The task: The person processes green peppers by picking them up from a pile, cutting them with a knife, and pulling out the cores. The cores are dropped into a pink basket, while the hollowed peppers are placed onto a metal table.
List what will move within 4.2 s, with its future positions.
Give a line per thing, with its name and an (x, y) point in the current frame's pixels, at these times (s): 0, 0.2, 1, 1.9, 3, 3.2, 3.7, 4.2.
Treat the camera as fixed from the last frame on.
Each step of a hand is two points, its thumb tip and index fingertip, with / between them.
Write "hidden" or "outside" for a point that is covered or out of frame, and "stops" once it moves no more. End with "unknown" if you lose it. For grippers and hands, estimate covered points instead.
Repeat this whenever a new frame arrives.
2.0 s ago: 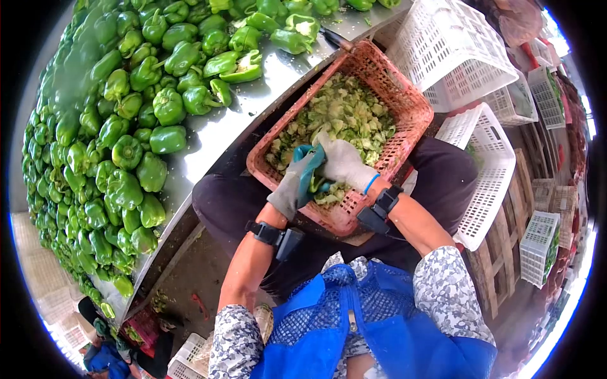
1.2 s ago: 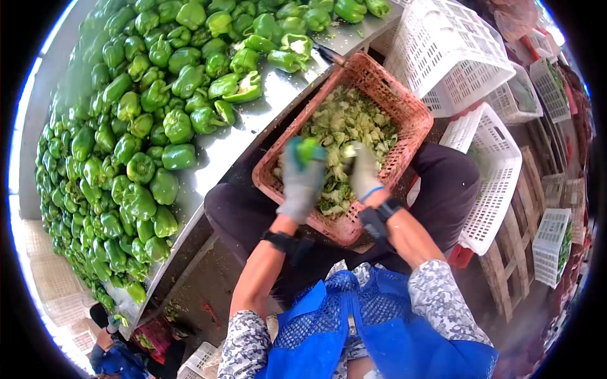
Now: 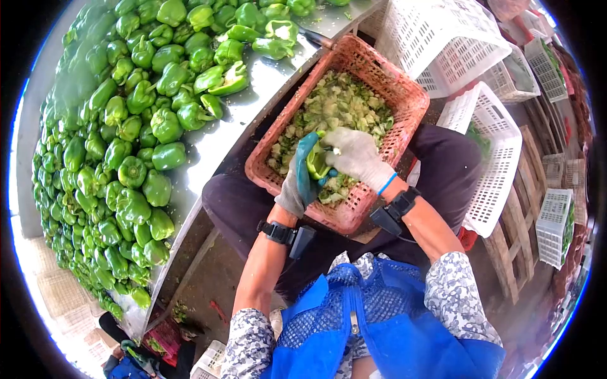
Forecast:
pale pepper core: (337, 151) hidden hidden (480, 152) hidden hidden hidden hidden
green pepper half: (231, 81) (231, 81) (231, 81) (231, 81) (231, 81) (231, 81) (226, 89) (266, 89)
left hand: (310, 135)/(327, 137) (316, 137)/(334, 144) (315, 134)/(321, 129) (433, 149)/(431, 146) (317, 159)/(306, 142) (305, 157)/(304, 145) (286, 146)/(288, 134) (273, 141)/(281, 135)
right hand: (328, 155)/(329, 146) (328, 158)/(329, 149) (351, 126)/(347, 128) (497, 141)/(483, 127) (322, 146)/(313, 132) (258, 110)/(246, 93) (233, 94)/(223, 85) (263, 74)/(265, 75)

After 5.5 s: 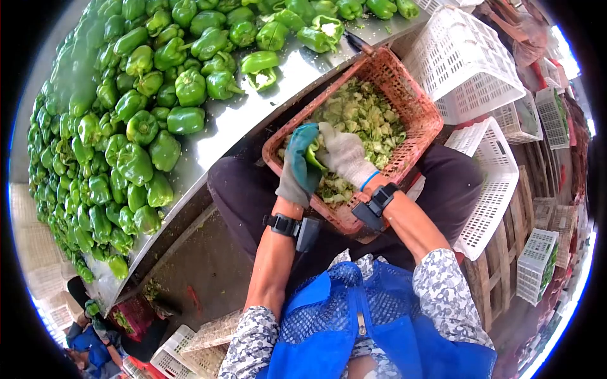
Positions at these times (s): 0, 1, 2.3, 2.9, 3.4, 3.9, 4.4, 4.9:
green pepper half: (314, 156) (326, 139) hidden hidden hidden hidden hidden hidden
small green pepper half: (262, 79) (262, 79) (262, 79) (259, 78) (285, 118) (304, 119) (304, 132) (315, 136)
left hand: (317, 140)/(318, 130) (308, 123)/(330, 116) (317, 131)/(325, 126) (289, 125)/(296, 118) (274, 112)/(292, 102) (296, 121)/(306, 109) (284, 122)/(301, 112) (299, 122)/(317, 111)
right hand: (322, 148)/(321, 127) (347, 152)/(348, 139) (460, 116)/(460, 108) (261, 90)/(261, 76) (289, 130)/(292, 121) (306, 131)/(313, 123) (335, 125)/(339, 115) (321, 140)/(326, 139)

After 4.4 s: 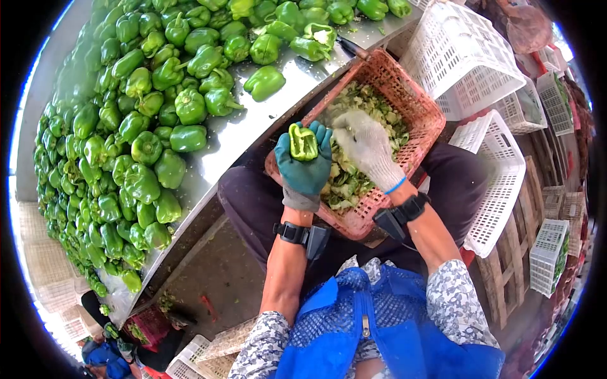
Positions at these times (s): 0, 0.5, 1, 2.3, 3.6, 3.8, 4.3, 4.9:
dark-bladed knife: (351, 47) (351, 47) (351, 47) (351, 47) (351, 47) (351, 47) (348, 44) (380, 157)
small green pepper half: (303, 143) (314, 146) (314, 148) (341, 145) (334, 144) (333, 145) (332, 132) (341, 137)
left hand: (282, 135)/(299, 123) (297, 134)/(315, 122) (302, 137)/(320, 128) (326, 134)/(341, 131) (323, 136)/(327, 137) (322, 138)/(327, 137) (319, 129)/(323, 123) (328, 136)/(332, 127)
right hand: (333, 134)/(337, 124) (320, 150)/(326, 149) (315, 150)/(324, 149) (348, 149)/(346, 140) (386, 140)/(384, 141) (385, 137)/(386, 139) (351, 52)/(355, 41) (376, 162)/(379, 151)

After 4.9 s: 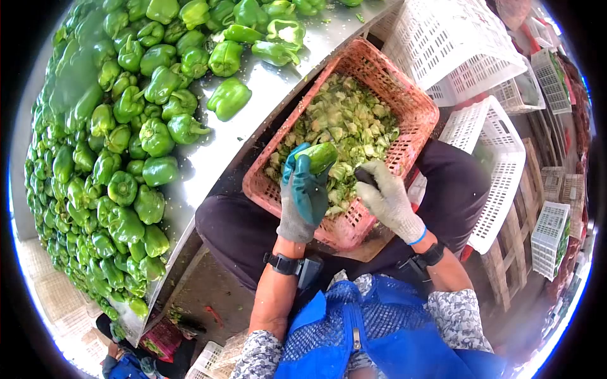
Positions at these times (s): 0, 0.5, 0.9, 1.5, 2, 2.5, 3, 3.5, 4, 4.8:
dark-bladed knife: (364, 176) (345, 161) (336, 175) (353, 138) (368, 135) (498, 145) (424, 100) (256, 77) (265, 82) (265, 82)
small green pepper half: (318, 157) (315, 157) (309, 154) (324, 159) (348, 178) (467, 161) hidden hidden hidden hidden
green pepper half: (229, 99) (229, 99) (229, 99) (229, 99) (229, 99) (229, 99) (229, 99) (229, 99) (219, 100) (231, 121)
left hand: (302, 160)/(306, 147) (320, 173)/(314, 148) (316, 168)/(300, 155) (317, 166)/(319, 153) (318, 173)/(325, 151) (292, 157)/(306, 143) (304, 156)/(309, 143) (277, 157)/(277, 140) (260, 153)/(261, 140) (230, 163)/(240, 151)
right hand: (360, 183)/(363, 168) (353, 185)/(354, 176) (346, 199)/(353, 179) (347, 164)/(353, 158) (359, 173)/(364, 157) (478, 173)/(484, 152) (421, 123)/(425, 120) (270, 96)/(266, 78) (215, 121)/(219, 87) (222, 132)/(220, 106)

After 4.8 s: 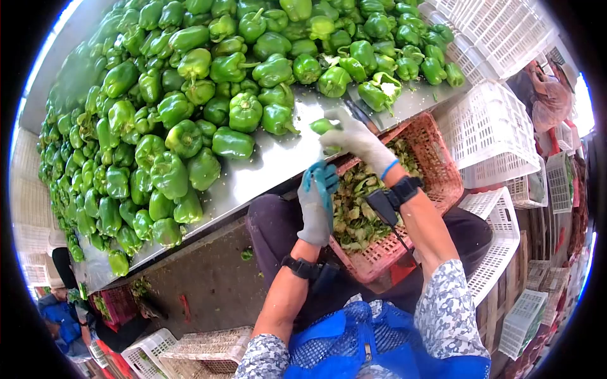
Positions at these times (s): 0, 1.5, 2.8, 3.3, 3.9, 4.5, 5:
green pepper half: (327, 135) (352, 208) (360, 197) (403, 228) (375, 199) (376, 202) (394, 192)
left hand: (319, 169)/(325, 162) (348, 173)/(380, 181) (357, 179)/(371, 170) (409, 218)/(409, 193) (382, 194)/(387, 179) (363, 175)/(387, 183) (354, 175)/(370, 188)
right hand: (326, 140)/(325, 119) (362, 201)/(362, 194) (376, 202)/(376, 203) (410, 200)/(393, 192) (375, 209)/(381, 208) (389, 225)/(400, 208) (420, 196)/(413, 199)

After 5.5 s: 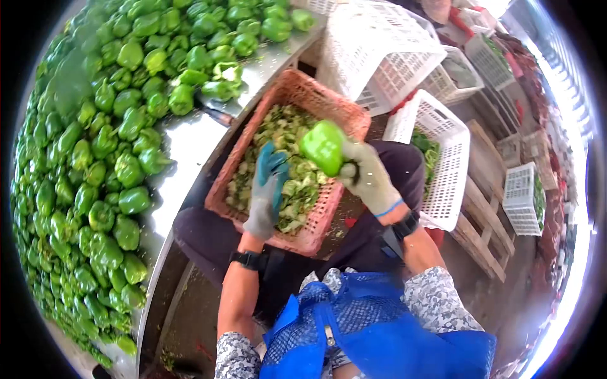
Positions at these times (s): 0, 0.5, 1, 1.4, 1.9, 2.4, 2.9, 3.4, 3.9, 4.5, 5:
green pepper half: (218, 90) (218, 90) (221, 83) (221, 77) (185, 112) (198, 166) (211, 172) (219, 175) (235, 183) (262, 188) (247, 170)
pale pepper core: hidden hidden hidden hidden (190, 107) (206, 158) (221, 164) (235, 170) (248, 176) (283, 182) hidden
left hand: (279, 166)/(271, 147) (254, 162)/(254, 154) (232, 156)/(235, 149) (222, 156)/(226, 149) (198, 159)/(207, 148) (181, 167)/(190, 144) (211, 175)/(202, 158) (232, 178)/(211, 164) (219, 172)/(228, 163) (248, 172)/(262, 164) (258, 162)/(257, 153)
right hand: (346, 144)/(344, 148) (337, 105)/(338, 99) (240, 89)/(235, 85) (240, 87)/(234, 81) (206, 102)/(195, 98) (208, 166)/(211, 143) (215, 179)/(217, 154) (220, 177)/(226, 160) (245, 176)/(248, 169) (285, 183)/(283, 174) (310, 144)/(301, 145)

